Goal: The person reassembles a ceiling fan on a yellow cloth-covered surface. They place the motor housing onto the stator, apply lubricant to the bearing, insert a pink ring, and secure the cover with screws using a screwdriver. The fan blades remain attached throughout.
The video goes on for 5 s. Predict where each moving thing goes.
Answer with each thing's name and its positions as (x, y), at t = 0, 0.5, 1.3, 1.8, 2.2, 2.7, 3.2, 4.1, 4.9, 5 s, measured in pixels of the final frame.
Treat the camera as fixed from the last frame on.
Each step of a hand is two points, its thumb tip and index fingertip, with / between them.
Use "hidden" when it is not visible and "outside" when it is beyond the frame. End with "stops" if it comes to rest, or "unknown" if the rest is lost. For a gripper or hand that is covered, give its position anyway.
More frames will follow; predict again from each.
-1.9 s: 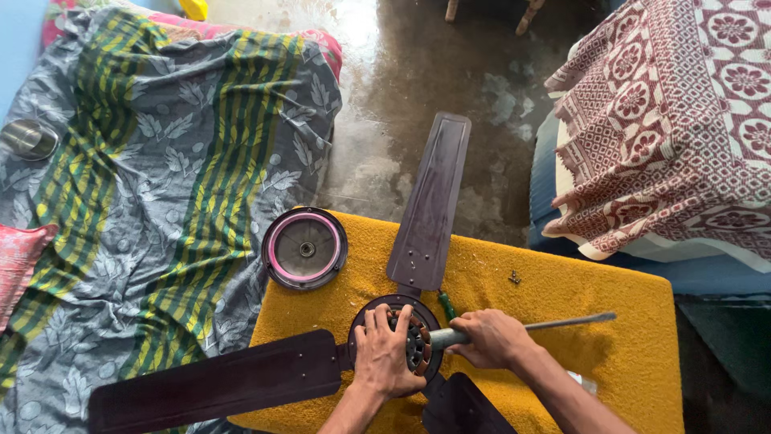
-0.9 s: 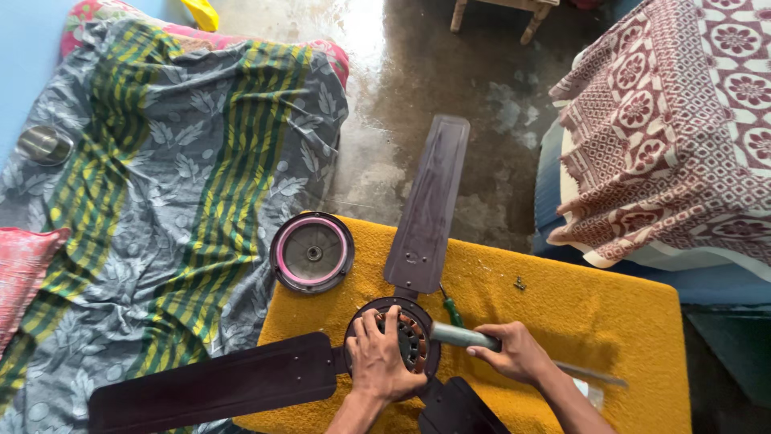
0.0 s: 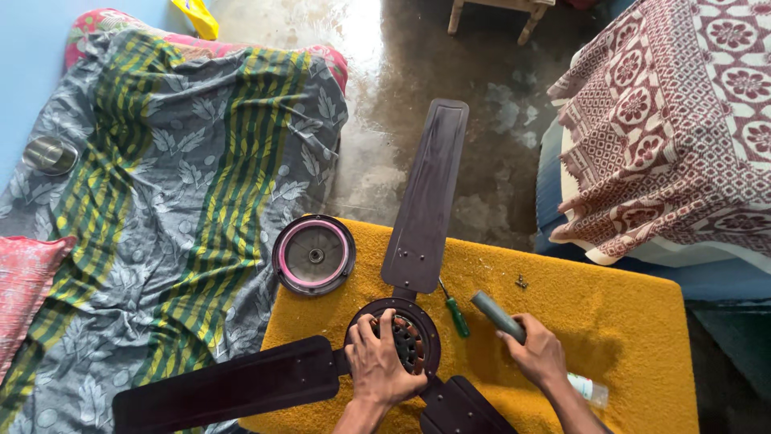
dark three-blade ceiling fan: (393, 345) (393, 349) (406, 336) (422, 337) (414, 357) (407, 355) (396, 362) (397, 369) (403, 370) (403, 372)
long metal file with grey handle: (534, 347) (536, 355) (532, 368) stops
left hand: (419, 375)/(389, 310) (421, 378)/(391, 311) (440, 364)/(401, 292) (466, 354)/(396, 281) (455, 391)/(404, 307) (445, 387)/(406, 315) (432, 400)/(396, 318) (431, 415)/(398, 333) (433, 409)/(400, 328) (436, 413)/(411, 330)
right hand: (500, 333)/(512, 321) (497, 330)/(515, 313) (433, 318)/(422, 320) (449, 307)/(438, 313) (448, 312)/(432, 330) (435, 307)/(424, 322) (424, 314)/(414, 321) (419, 325)/(422, 345) (423, 330)/(419, 346) (431, 333)/(430, 355)

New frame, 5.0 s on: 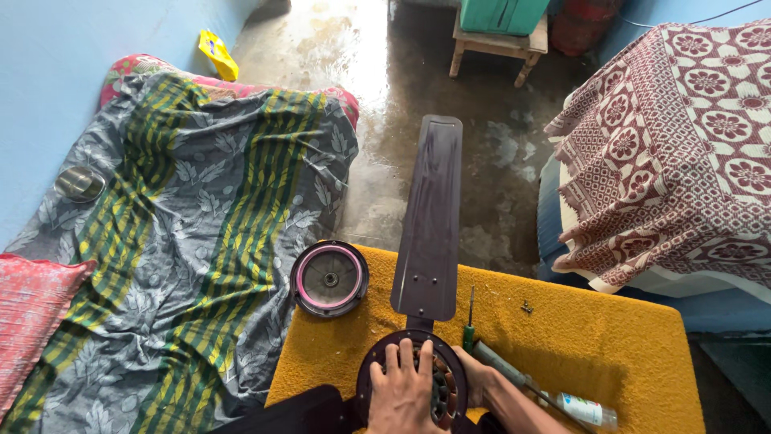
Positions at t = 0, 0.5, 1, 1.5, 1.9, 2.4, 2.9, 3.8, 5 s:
dark three-blade ceiling fan: (412, 382) (413, 376) (413, 364) (412, 356) (409, 357) (412, 354) (416, 359) (423, 360) (415, 353)
left hand: (444, 419)/(420, 338) (452, 402)/(395, 340) (446, 393)/(401, 332) (446, 367)/(399, 314) (391, 352)/(377, 345) (398, 348)/(378, 347) (401, 352)/(381, 350) (409, 355)/(388, 344) (407, 346)/(384, 332)
right hand: (439, 347)/(437, 367) (436, 339)/(426, 358) (432, 314)/(417, 340) (427, 319)/(425, 327) (423, 354)/(428, 319) (427, 353)/(433, 317) (429, 354)/(434, 319) (348, 290)/(342, 270) (424, 353)/(421, 337)

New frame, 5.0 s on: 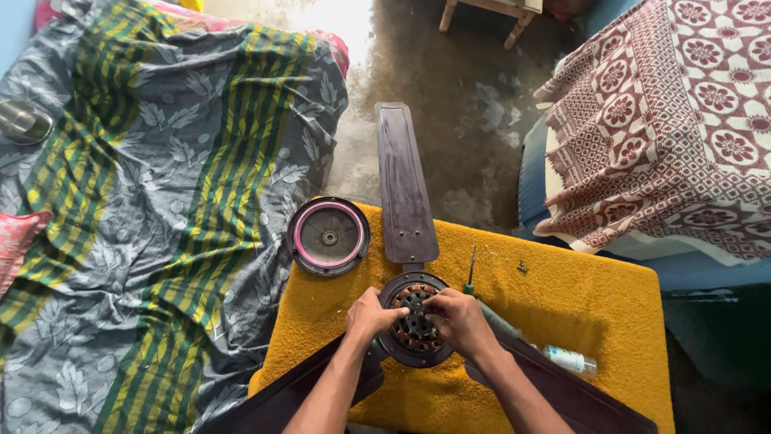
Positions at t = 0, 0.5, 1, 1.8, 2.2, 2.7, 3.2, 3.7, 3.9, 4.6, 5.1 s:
dark three-blade ceiling fan: (417, 318) (415, 320) (418, 331) (423, 331) (420, 327) (420, 329) (423, 333) (421, 333) (420, 337) (416, 337) (420, 326)
round dark motor cover with pink inner ring: (329, 236) (329, 236) (329, 236) (328, 236) (371, 224) (444, 320) (431, 325) (423, 332) (421, 337) (417, 338) (420, 325)
left hand: (407, 312)/(380, 299) (407, 313)/(376, 298) (410, 319)/(381, 305) (410, 322)/(384, 307) (407, 319)/(383, 305) (396, 321)/(376, 296) (378, 291)/(389, 303) (395, 308)/(386, 296) (398, 314)/(387, 301) (390, 299)/(376, 306) (390, 296)/(388, 290)
right hand: (429, 318)/(426, 303) (417, 323)/(430, 317) (395, 290)/(407, 285) (338, 270)/(333, 259) (399, 220)/(392, 203) (494, 306)/(471, 305) (477, 308)/(458, 311) (464, 314)/(449, 310) (458, 318)/(455, 315) (449, 331)/(457, 307) (455, 316)/(457, 313)

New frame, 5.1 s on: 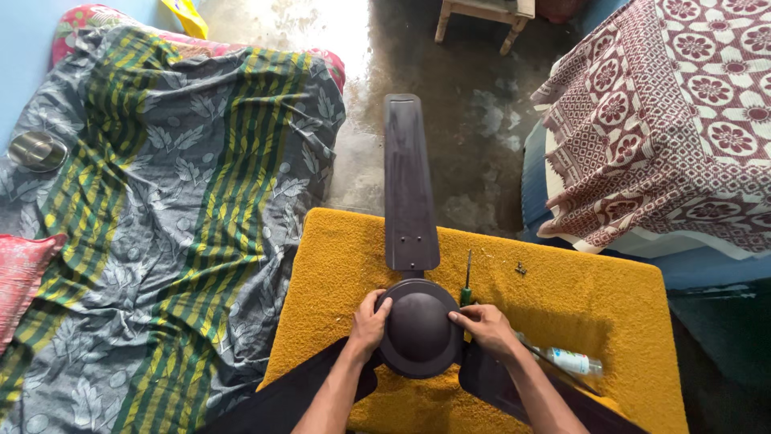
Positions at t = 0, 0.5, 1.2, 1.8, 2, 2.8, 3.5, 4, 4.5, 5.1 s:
dark three-blade ceiling fan: (418, 328) (415, 333) (412, 333) (413, 330) (413, 329) (420, 338) (446, 277) (456, 194) (429, 282) (425, 326)
round dark motor cover with pink inner ring: (418, 327) (416, 333) (414, 333) (414, 330) (413, 329) (420, 338) (446, 277) (455, 198) (410, 305) (416, 362)
left hand: (388, 299)/(387, 294) (406, 288)/(384, 301) (408, 290)/(383, 300) (410, 313)/(394, 300) (407, 325)/(401, 303) (418, 333)/(398, 303) (432, 263)/(424, 235) (355, 150)/(401, 151) (345, 238)/(369, 239) (352, 268)/(376, 290)
right hand: (453, 317)/(455, 314) (428, 321)/(435, 311) (428, 326)/(433, 305) (426, 328)/(426, 297) (426, 329)/(423, 298) (438, 343)/(434, 303) (456, 269)/(466, 227) (474, 232)/(515, 150) (465, 326)/(441, 279) (481, 358)/(458, 337)

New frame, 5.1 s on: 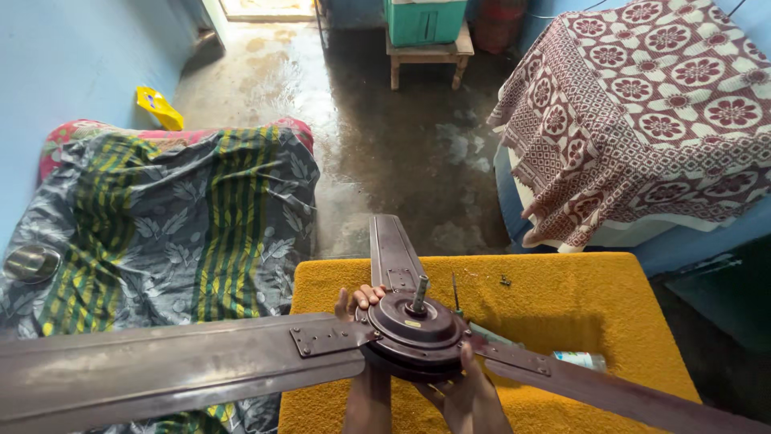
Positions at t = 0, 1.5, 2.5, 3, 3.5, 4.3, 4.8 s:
dark three-blade ceiling fan: (412, 332) (385, 343) (386, 337) (387, 334) (386, 331) stops
left hand: (340, 292)/(363, 307) (358, 295)/(355, 318) stops
right hand: (464, 348)/(445, 336) (418, 364)/(418, 348) (417, 347)/(417, 340) (417, 345)/(412, 341) (414, 348)/(413, 338) (424, 335)/(431, 317) (422, 332)/(427, 325)

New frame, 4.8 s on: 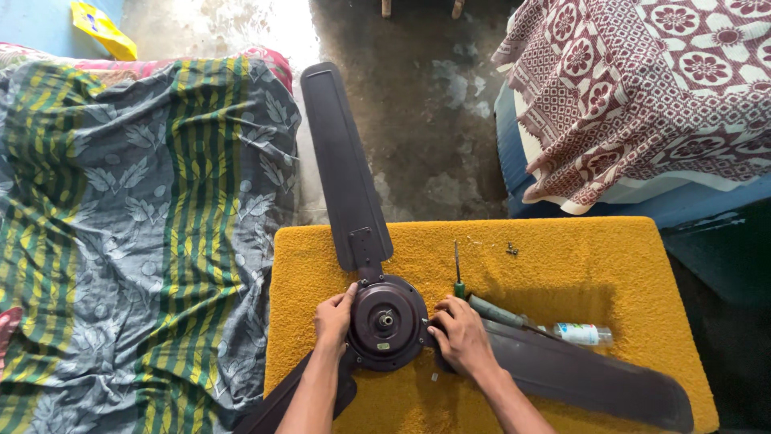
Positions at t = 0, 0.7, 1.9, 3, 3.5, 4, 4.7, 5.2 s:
left hand: (355, 286)/(356, 296) (352, 288)/(360, 290) (353, 300)/(350, 294) (372, 374)/(344, 320) (373, 375)/(346, 317) (366, 348)/(344, 317) (360, 333)/(353, 316) (363, 334)/(352, 323)
right hand: (431, 329)/(437, 320) (436, 350)/(433, 312) (436, 358)/(434, 312) (447, 376)/(437, 308) (412, 371)/(408, 283) (403, 366)/(406, 284) (380, 356)/(395, 282) (375, 355)/(395, 283)

